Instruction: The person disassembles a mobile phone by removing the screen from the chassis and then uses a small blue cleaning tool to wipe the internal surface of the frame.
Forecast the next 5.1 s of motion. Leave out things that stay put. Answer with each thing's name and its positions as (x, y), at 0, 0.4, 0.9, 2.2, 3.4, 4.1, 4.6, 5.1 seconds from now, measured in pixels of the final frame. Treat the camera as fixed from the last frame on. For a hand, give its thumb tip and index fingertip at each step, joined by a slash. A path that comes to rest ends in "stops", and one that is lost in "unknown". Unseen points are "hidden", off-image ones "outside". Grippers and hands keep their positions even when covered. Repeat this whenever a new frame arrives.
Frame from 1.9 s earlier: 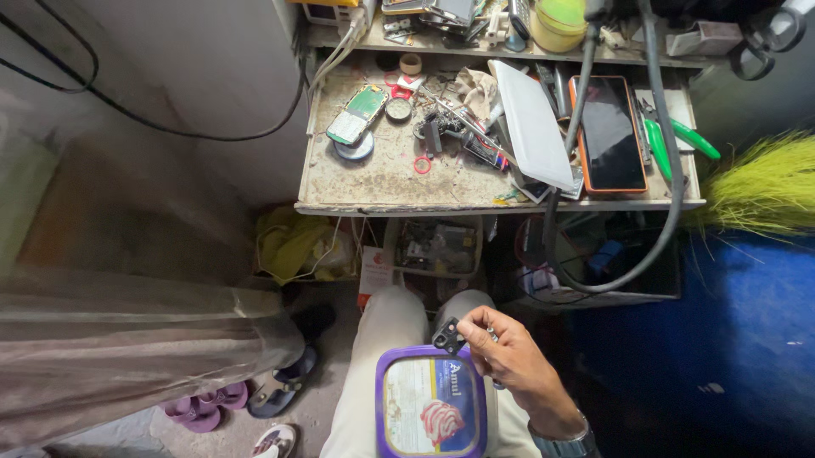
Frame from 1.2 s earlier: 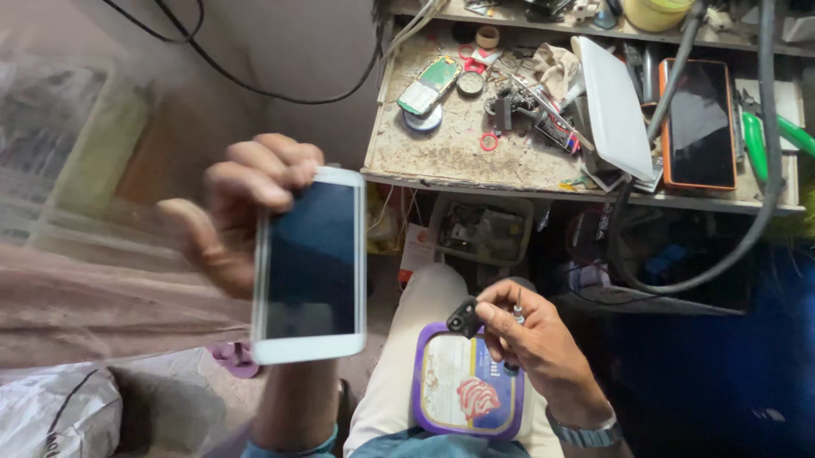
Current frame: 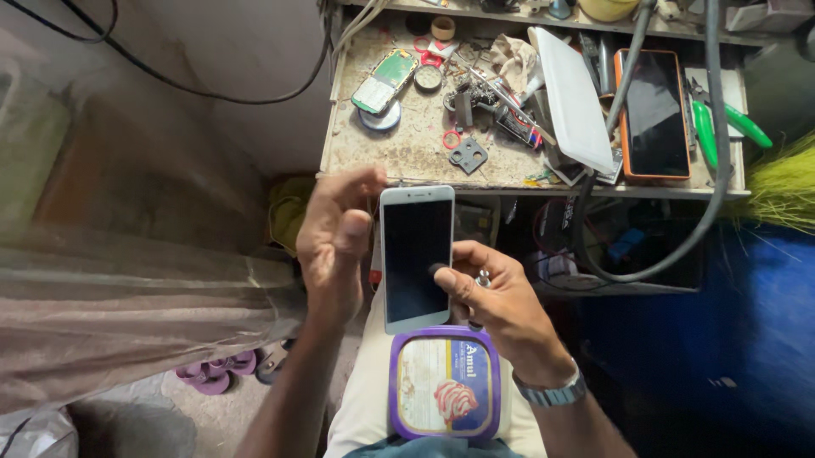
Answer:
white smartphone with open back: (416, 258) (427, 257) (443, 241) (449, 254) (398, 254) (435, 253) stops
small metal screwdriver: (481, 288) (491, 286) (470, 297) (455, 350) (501, 305) (521, 295) (520, 298) (519, 302)
left hand: (353, 223)/(373, 185) (402, 232)/(403, 224) (445, 249)/(439, 224) (397, 213)/(407, 199) (366, 246)/(371, 201) (367, 249)/(383, 226) (379, 260)/(388, 244) (380, 261)/(386, 251)
right hand: (440, 273)/(435, 265) (453, 279)/(443, 261) (423, 308)/(447, 238) (507, 271)/(432, 270) (459, 300)/(454, 274) (488, 277)/(483, 259) (495, 271)/(486, 260) (496, 271)/(487, 265)

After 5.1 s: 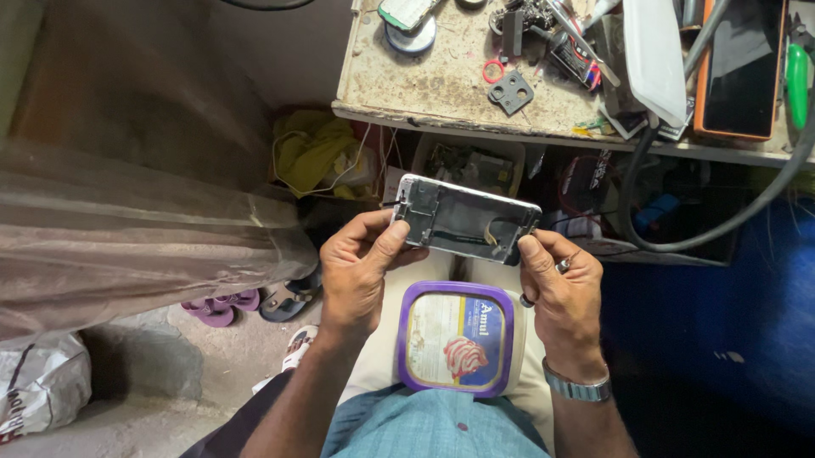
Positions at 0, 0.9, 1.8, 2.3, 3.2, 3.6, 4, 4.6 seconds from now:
white smartphone with open back: (466, 221) (464, 223) (440, 240) (445, 238) (448, 238) (448, 242) (440, 251) (437, 255)
small metal screwdriver: (548, 279) (549, 277) (539, 295) (541, 299) (527, 287) (517, 295) (533, 301) (545, 279)
left hand: (398, 227)/(404, 216) (400, 228)/(405, 219) (406, 251)/(405, 185) (420, 253)/(402, 193) (438, 269)/(399, 198) (448, 279)/(395, 203) (445, 298)/(388, 211) (391, 260)/(395, 216)
right hand: (525, 244)/(515, 236) (524, 246)/(512, 238) (492, 283)/(499, 255) (498, 276)/(505, 256) (471, 269)/(477, 254) (465, 274)/(467, 258) (468, 285)/(488, 258) (502, 262)/(491, 255)

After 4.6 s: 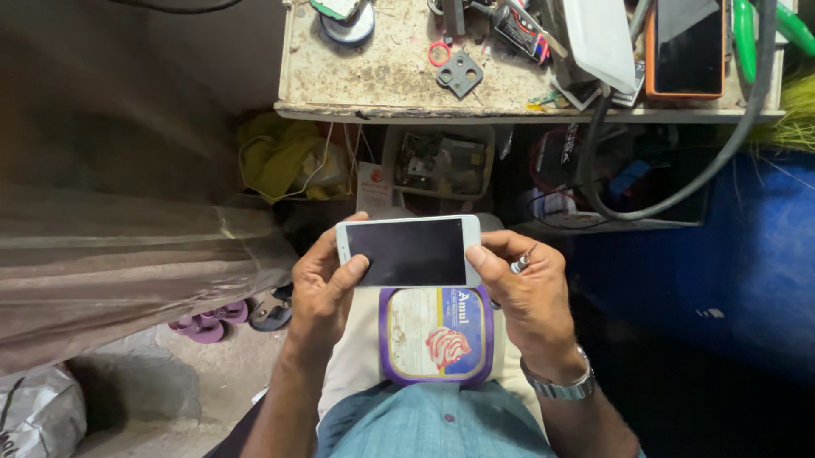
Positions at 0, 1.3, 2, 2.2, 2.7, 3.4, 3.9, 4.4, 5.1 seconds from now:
white smartphone with open back: (409, 252) (413, 303) (415, 306) (417, 309) (421, 321) (426, 280) (424, 305) (426, 309) (430, 329)
small metal screwdriver: (518, 266) (485, 280) (500, 287) (501, 287) (500, 279) (503, 289) (505, 287) (505, 284) (498, 282)
left hand: (363, 262)/(365, 217) (413, 284)/(413, 243) (403, 281)/(399, 258) (403, 282)/(401, 262) (398, 270)/(398, 255) (406, 291)/(401, 266) (408, 288)/(403, 267) (407, 286)/(404, 268) (417, 285)/(416, 265)
right hand: (474, 253)/(464, 247) (433, 278)/(427, 260) (445, 287)/(440, 271) (448, 286)/(442, 272) (462, 263)/(441, 266) (452, 286)/(443, 269) (452, 285)/(446, 271) stops

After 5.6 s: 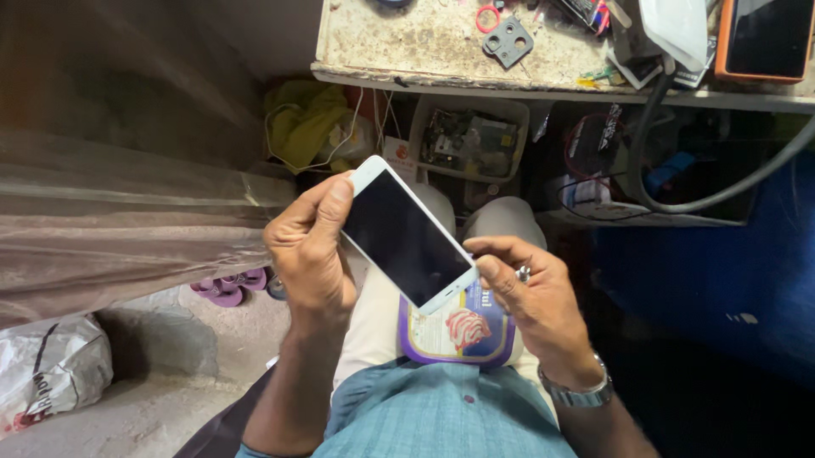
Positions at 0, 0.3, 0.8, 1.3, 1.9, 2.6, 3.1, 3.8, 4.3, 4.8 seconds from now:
white smartphone with open back: (405, 235) (396, 218) (402, 217) (405, 218) (423, 233) (427, 244) (444, 300) (445, 282) (447, 298) (451, 291)
small metal screwdriver: (521, 276) (506, 288) (501, 283) (505, 279) (494, 275) (500, 272) (523, 258) (533, 263) (529, 263) (538, 268)
left hand: (339, 189)/(348, 173) (321, 184)/(328, 167) (325, 189)/(334, 171) (329, 192)/(334, 172) (395, 230)/(381, 209) (416, 239)/(400, 217) (443, 262)/(444, 245) (446, 272)/(447, 243) (445, 268)/(448, 245) (426, 264)/(433, 243)
right hand: (487, 261)/(471, 244) (470, 271)/(462, 258) (464, 266)/(452, 266) (467, 265)/(460, 268) (463, 256)/(456, 261) (463, 268)/(456, 256) (473, 254)/(461, 236) (479, 263)/(471, 241) (480, 259)/(469, 242) (484, 257)/(475, 242)

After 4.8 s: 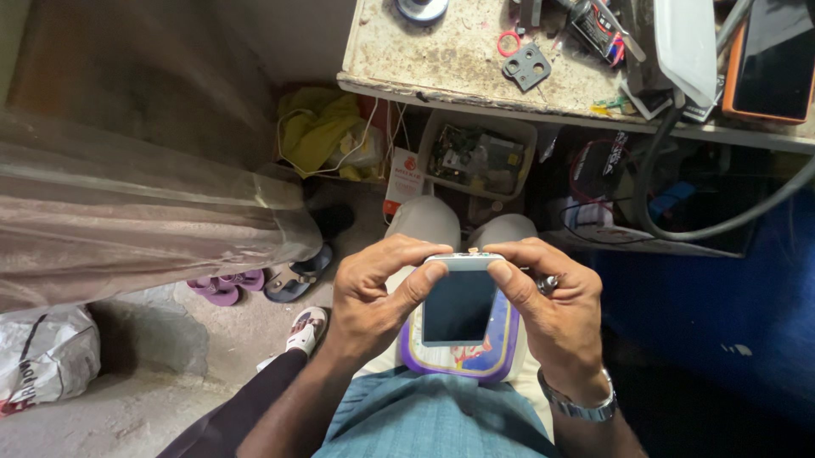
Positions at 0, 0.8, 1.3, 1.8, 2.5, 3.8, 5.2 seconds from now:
white smartphone with open back: (460, 300) (458, 287) (452, 315) (452, 328) (439, 326) (432, 282) (428, 283)
small metal screwdriver: (546, 285) (550, 292) (536, 292) (528, 281) (523, 279) (511, 290) (464, 292)
left hand: (438, 272)/(446, 252) (442, 285)/(447, 258) (448, 285)/(445, 257) (448, 278)/(448, 263) (432, 263)/(439, 256) (417, 244)/(412, 206) (393, 234)/(388, 202)
right hand: (494, 270)/(485, 255) (492, 279)/(488, 258) (485, 276)/(486, 274) (483, 266)/(490, 276) (483, 264)/(474, 274) (452, 269)/(454, 245) (466, 320)/(417, 267)

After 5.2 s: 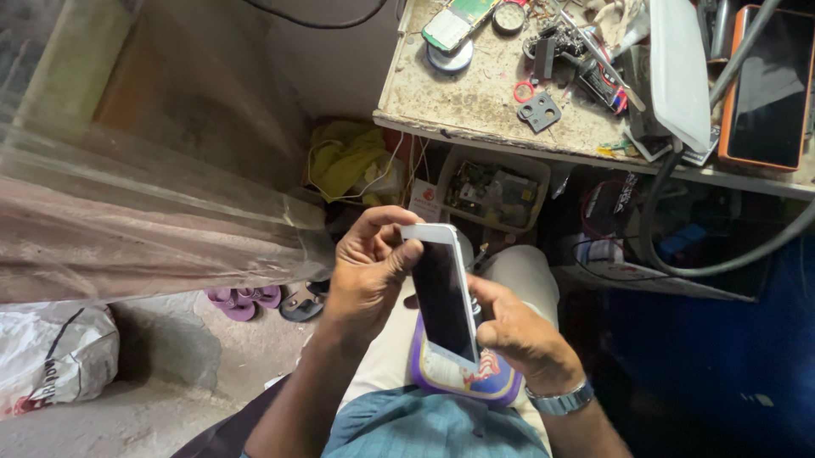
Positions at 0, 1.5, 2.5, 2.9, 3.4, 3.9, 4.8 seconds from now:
white smartphone with open back: (443, 298) (451, 302) (442, 262) (439, 274) (434, 288) (426, 286) (432, 290)
small metal screwdriver: (476, 309) (478, 309) (490, 292) (497, 280) (483, 290) (474, 279) (477, 290)
left hand: (413, 248)/(410, 219) (464, 276)/(446, 238) (420, 273)/(431, 197) (418, 285)/(436, 208) (417, 284)/(435, 212) (400, 272)/(429, 210) (410, 288)/(435, 212)
right hand: (477, 333)/(432, 284) (468, 337)/(446, 303) (427, 328)/(465, 252) (419, 348)/(446, 253) (434, 336)/(450, 255) (459, 296)/(472, 251) (456, 287)/(463, 259)

